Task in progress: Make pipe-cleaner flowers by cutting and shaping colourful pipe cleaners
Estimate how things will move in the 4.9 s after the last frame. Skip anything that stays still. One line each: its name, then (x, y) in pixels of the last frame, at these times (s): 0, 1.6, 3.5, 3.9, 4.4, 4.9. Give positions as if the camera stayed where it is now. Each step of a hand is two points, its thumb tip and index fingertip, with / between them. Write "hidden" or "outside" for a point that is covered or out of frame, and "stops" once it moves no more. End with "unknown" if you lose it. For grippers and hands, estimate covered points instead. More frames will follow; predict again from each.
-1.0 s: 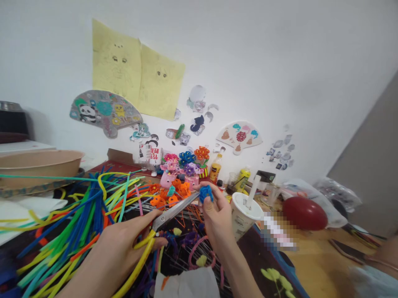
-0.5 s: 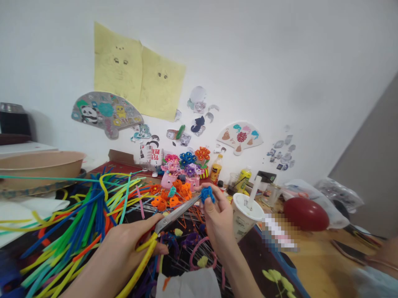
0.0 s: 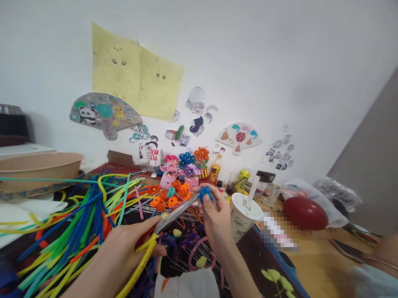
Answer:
scissors with yellow and red handles: (155, 231) (146, 217) hidden (115, 206) (120, 207) (118, 209)
small blue pipe-cleaner flower: (205, 194) (205, 195) (195, 200) (193, 206) (191, 206) (188, 207)
left hand: (159, 245)/(167, 226) (157, 225)/(152, 206) unknown
right hand: (203, 193)/(203, 186) (205, 187)/(204, 190) (190, 200)/(190, 185) (184, 218)/(189, 193) (193, 195)/(186, 201) (188, 199)/(184, 196)

